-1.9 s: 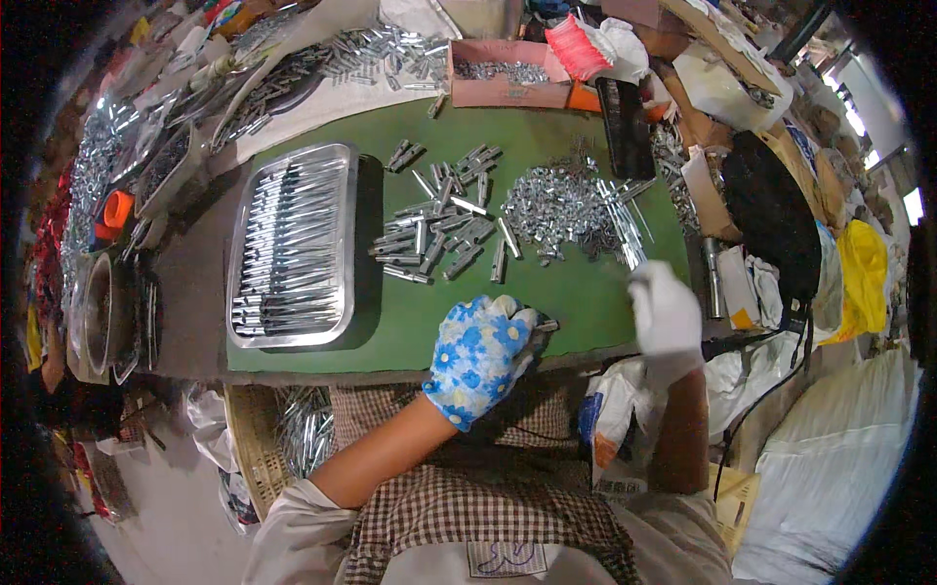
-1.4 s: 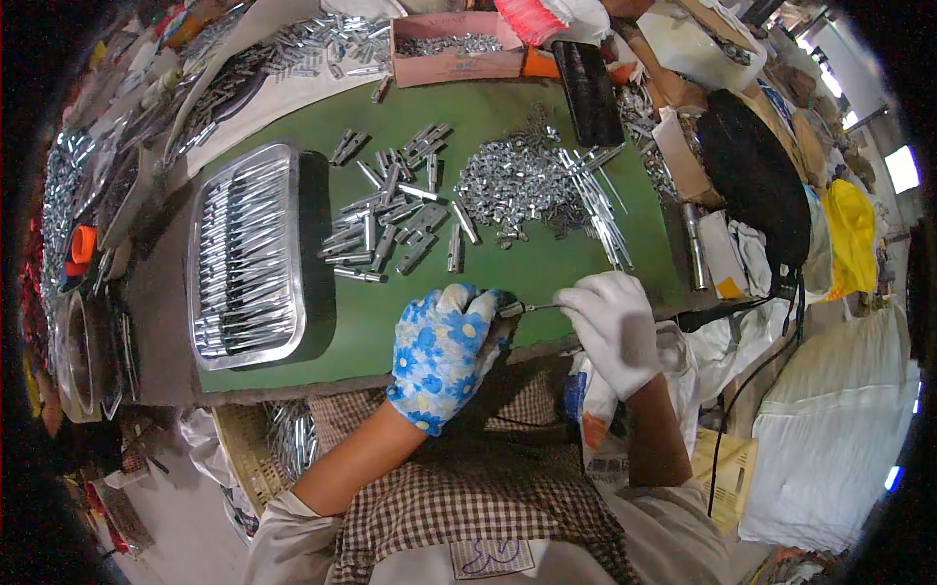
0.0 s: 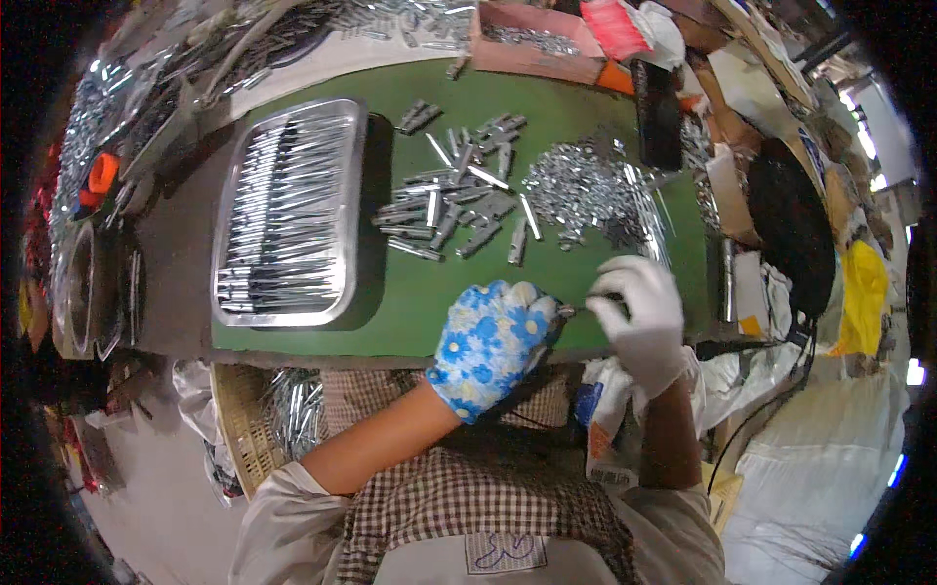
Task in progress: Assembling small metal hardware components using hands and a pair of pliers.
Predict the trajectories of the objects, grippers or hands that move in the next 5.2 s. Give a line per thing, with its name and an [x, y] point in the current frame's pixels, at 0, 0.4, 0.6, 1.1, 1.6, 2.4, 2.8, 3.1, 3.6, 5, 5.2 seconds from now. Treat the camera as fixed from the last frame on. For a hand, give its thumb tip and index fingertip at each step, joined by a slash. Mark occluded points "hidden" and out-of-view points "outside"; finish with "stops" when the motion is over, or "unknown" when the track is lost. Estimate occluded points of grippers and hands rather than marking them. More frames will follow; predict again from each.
cylindrical metal tapping tool: [728, 281] [728, 281] [728, 281] [733, 269] [589, 338] [728, 281] stops
slotted metal sleeve: [561, 312] [561, 312] [564, 310] [567, 310] [554, 307] [568, 319] [219, 257] [254, 249] hidden hidden hidden
thin metal rod: [589, 309] [592, 309] [597, 308] [608, 305] [605, 302] [601, 320] [413, 275] [291, 245] hidden hidden hidden
slotted metal sleeve: hidden hidden hidden hidden hidden hidden hidden hidden hidden [454, 134] [458, 153]
thin metal rod: hidden hidden hidden hidden hidden hidden hidden hidden [642, 271] [589, 276] [597, 277]
left hand: [540, 332]/[542, 308] [536, 334]/[541, 308] [542, 333]/[549, 309] [541, 336]/[550, 308] [537, 328]/[540, 304] [545, 330]/[549, 305] [220, 260]/[220, 236] [239, 264]/[244, 241] [247, 269]/[247, 250] [441, 126]/[442, 111] [456, 145]/[448, 132]
right hand: [598, 293]/[607, 285] [582, 312]/[590, 301] [584, 312]/[586, 305] [720, 286]/[739, 256] [597, 369]/[615, 319] [674, 260]/[688, 247] [676, 250]/[685, 245] [683, 252]/[688, 248] [676, 292]/[681, 278] [620, 293]/[623, 282] [627, 291]/[627, 280]

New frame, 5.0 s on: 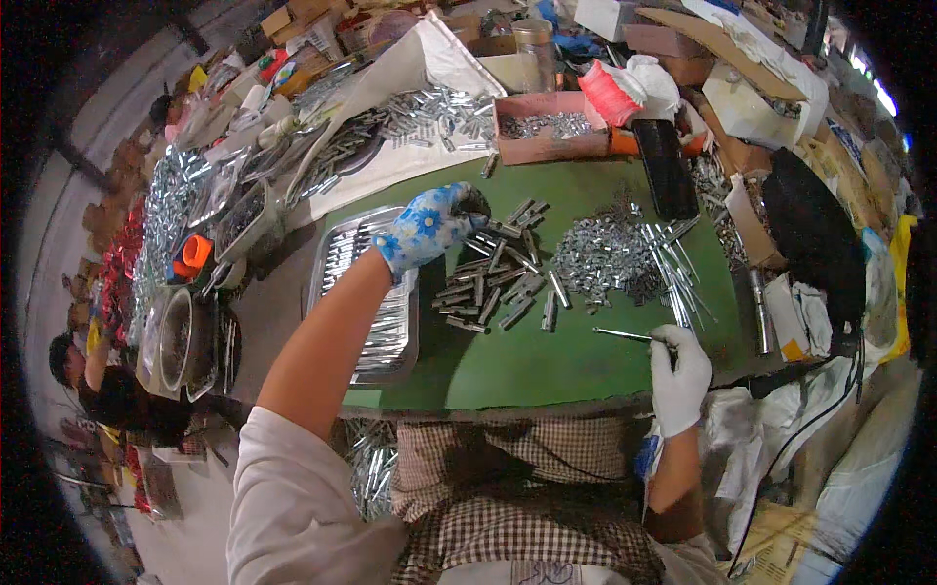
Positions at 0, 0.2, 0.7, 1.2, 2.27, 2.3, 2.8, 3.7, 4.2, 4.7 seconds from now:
slotted metal sleeve: [490, 227] [489, 245] [508, 368] [310, 467] hidden hidden hidden hidden hidden hidden
slotted metal sleeve: [549, 312] [549, 312] [549, 312] [549, 312] [549, 312] [545, 309] [585, 358] [582, 349] [588, 343] [598, 358]
thin metal rod: [624, 333] [631, 333] [644, 315] [656, 300] [624, 350] [624, 349] [615, 361] [628, 355] stops
left hand: [478, 222]/[479, 208] [485, 239]/[480, 228] [474, 375]/[475, 362] [315, 479]/[318, 477] [513, 332]/[522, 314] [526, 329]/[534, 313] [562, 353]/[575, 336] [557, 366]/[564, 335] [571, 365]/[575, 333] [571, 388]/[582, 352]
right hand: [654, 345]/[656, 334] [660, 342]/[659, 331] [647, 343]/[647, 334] [678, 318]/[682, 306] [651, 353]/[653, 345] [649, 354]/[651, 345] [645, 366]/[641, 356] [656, 360]/[656, 351] [658, 356]/[658, 346] [655, 352]/[652, 344]

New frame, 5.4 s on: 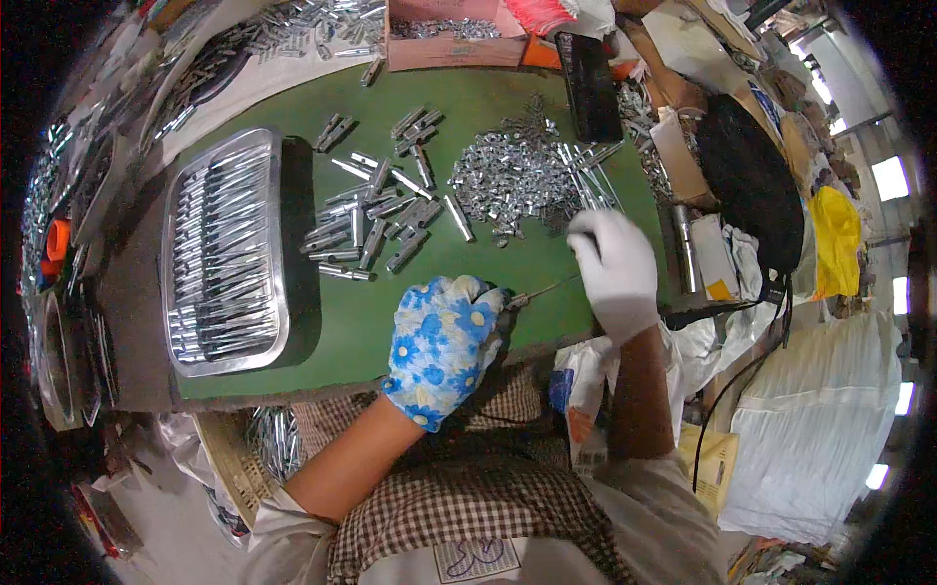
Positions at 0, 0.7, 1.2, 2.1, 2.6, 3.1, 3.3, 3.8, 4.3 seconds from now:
cylindrical metal tapping tool: [685, 249] [685, 249] [618, 287] [663, 269] [688, 258] stops
slotted metal sleeve: [515, 303] [516, 302] [514, 300] [524, 305] [197, 285] hidden hidden hidden hidden
thin metal rod: [550, 288] [555, 285] [557, 283] [560, 304] [238, 272] hidden hidden hidden hidden
slotted metal sleeve: hidden hidden hidden hidden hidden hidden [366, 262] [496, 303] [503, 303]
thin metal rod: hidden hidden hidden hidden hidden [611, 309] [567, 308] [549, 298] [540, 296]
left hand: [493, 329]/[498, 294] [491, 329]/[495, 296] [488, 329]/[499, 291] [484, 312]/[490, 296] [189, 299]/[189, 284] [321, 302]/[331, 279] [356, 287]/[364, 263] [491, 319]/[484, 283] [480, 326]/[483, 295]
right hand: [572, 239]/[573, 232] [548, 299]/[543, 270] [600, 318]/[622, 272] [634, 233]/[644, 222] [646, 230]/[655, 222] [622, 305]/[624, 285] [565, 313]/[567, 301] [567, 305]/[561, 293] [558, 298]/[555, 288]

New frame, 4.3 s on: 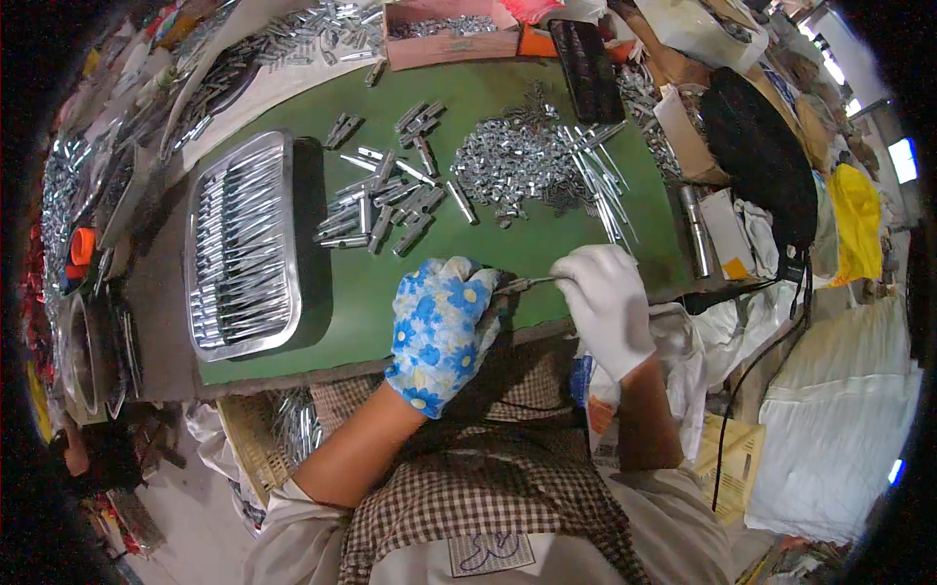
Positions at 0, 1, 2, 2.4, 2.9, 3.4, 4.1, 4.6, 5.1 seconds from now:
cylindrical metal tapping tool: [695, 231] [695, 231] [695, 231] [625, 259] [568, 305] [690, 221] [695, 228] stops
slotted metal sleeve: [512, 285] [515, 287] [512, 287] [516, 287] [518, 287] [526, 287] [224, 261] hidden hidden
thin metal rod: [549, 278] [558, 275] [547, 278] [558, 275] [564, 270] [558, 277] [258, 253] hidden hidden
thin metal rod: hidden hidden hidden hidden hidden hidden [645, 196] [557, 272] [550, 278]
left hand: [490, 309]/[492, 278] [495, 313]/[491, 279] [492, 312]/[490, 284] [497, 315]/[497, 281] [498, 306]/[496, 280] [510, 307]/[514, 277] [211, 282]/[212, 263] [346, 244]/[350, 231] [505, 306]/[504, 279]
right hand: [567, 279]/[563, 269] [597, 203]/[599, 192] [595, 264]/[596, 230] [613, 295]/[630, 243] [557, 342]/[582, 281] [657, 228]/[672, 210] [664, 210]/[668, 202] [557, 280]/[560, 266] [568, 282]/[565, 270]

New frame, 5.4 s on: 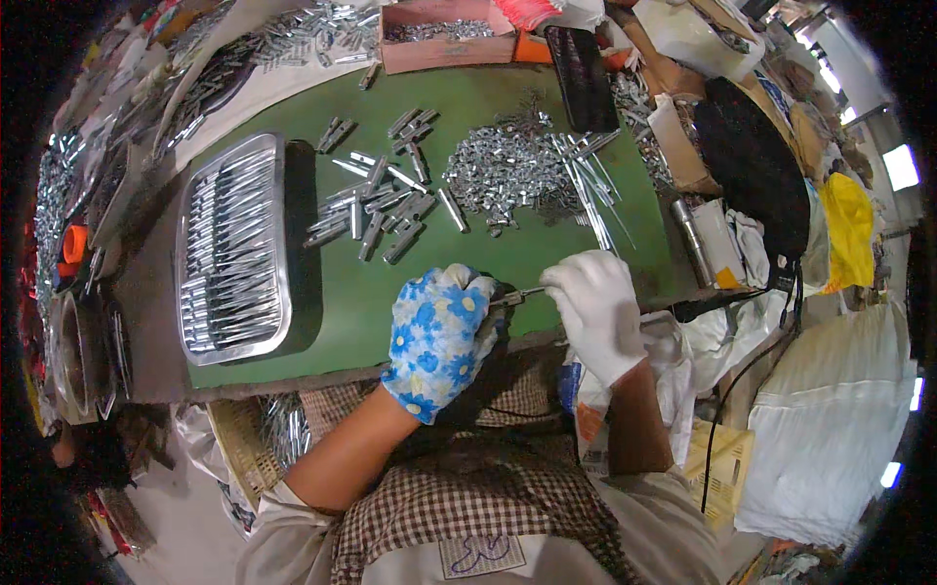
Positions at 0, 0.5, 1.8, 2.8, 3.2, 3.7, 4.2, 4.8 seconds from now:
cylindrical metal tapping tool: [693, 244] [693, 244] [693, 244] [553, 315] [564, 317] [683, 241] [697, 242] [697, 242]
slotted metal sleeve: [508, 298] [505, 300] [506, 299] [513, 297] [508, 292] [515, 292] [282, 253] hidden
thin metal rod: [539, 290] [531, 291] hidden [556, 281] [540, 279] [549, 279] hidden hidden
left hand: [491, 315]/[487, 292] [494, 317]/[484, 281] [490, 321]/[488, 283] [494, 316]/[492, 289] [492, 315]/[490, 287] [508, 314]/[506, 281] [276, 266]/[272, 242] [218, 270]/[223, 256]
right hand: [556, 288]/[552, 277] [547, 286]/[545, 278] [540, 299]/[535, 279] [547, 341]/[571, 280] [549, 343]/[586, 279] [668, 252]/[692, 230] [623, 186]/[633, 180] [655, 219]/[667, 192]

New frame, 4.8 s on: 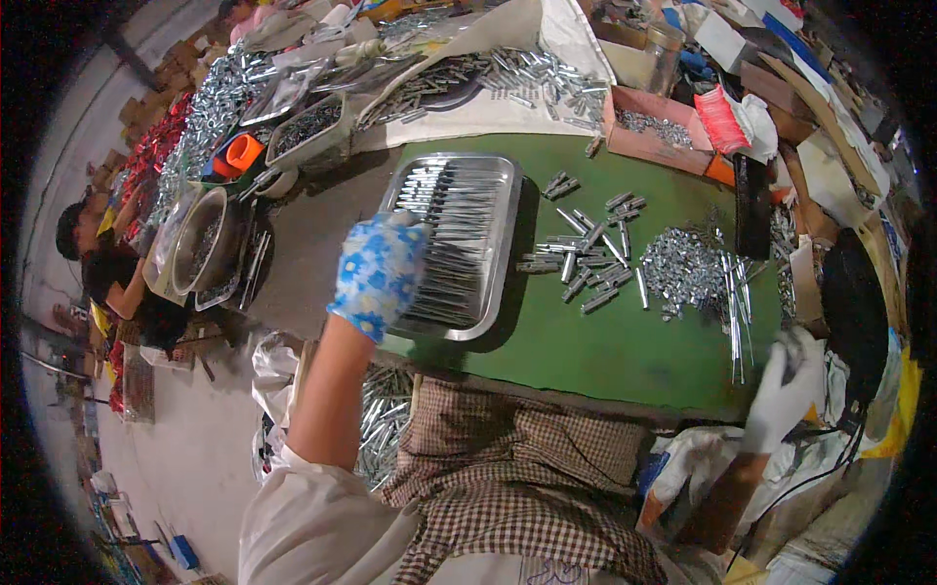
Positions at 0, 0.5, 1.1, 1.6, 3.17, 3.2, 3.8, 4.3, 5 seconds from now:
cylindrical metal tapping tool: [799, 372] [799, 372] [799, 372] [799, 372] [799, 372] [799, 372] [799, 372] [799, 372] [658, 396]
slotted metal sleeve: hidden [555, 252] [645, 367] [639, 373] stops
thin metal rod: hidden [689, 372] [666, 376] [667, 375] [673, 376] [673, 376] [665, 375] [660, 375] [679, 371]
left hand: [418, 251]/[427, 242] [537, 278]/[544, 268] [627, 382]/[647, 355] [619, 385]/[630, 364] stops
right hand: [775, 346]/[790, 326] [695, 377]/[695, 356] [679, 385]/[681, 377] [679, 381]/[682, 374] [719, 311]/[724, 304] [718, 312]/[722, 305] [659, 378]/[660, 365] [679, 377]/[685, 358] [659, 424]/[686, 381]

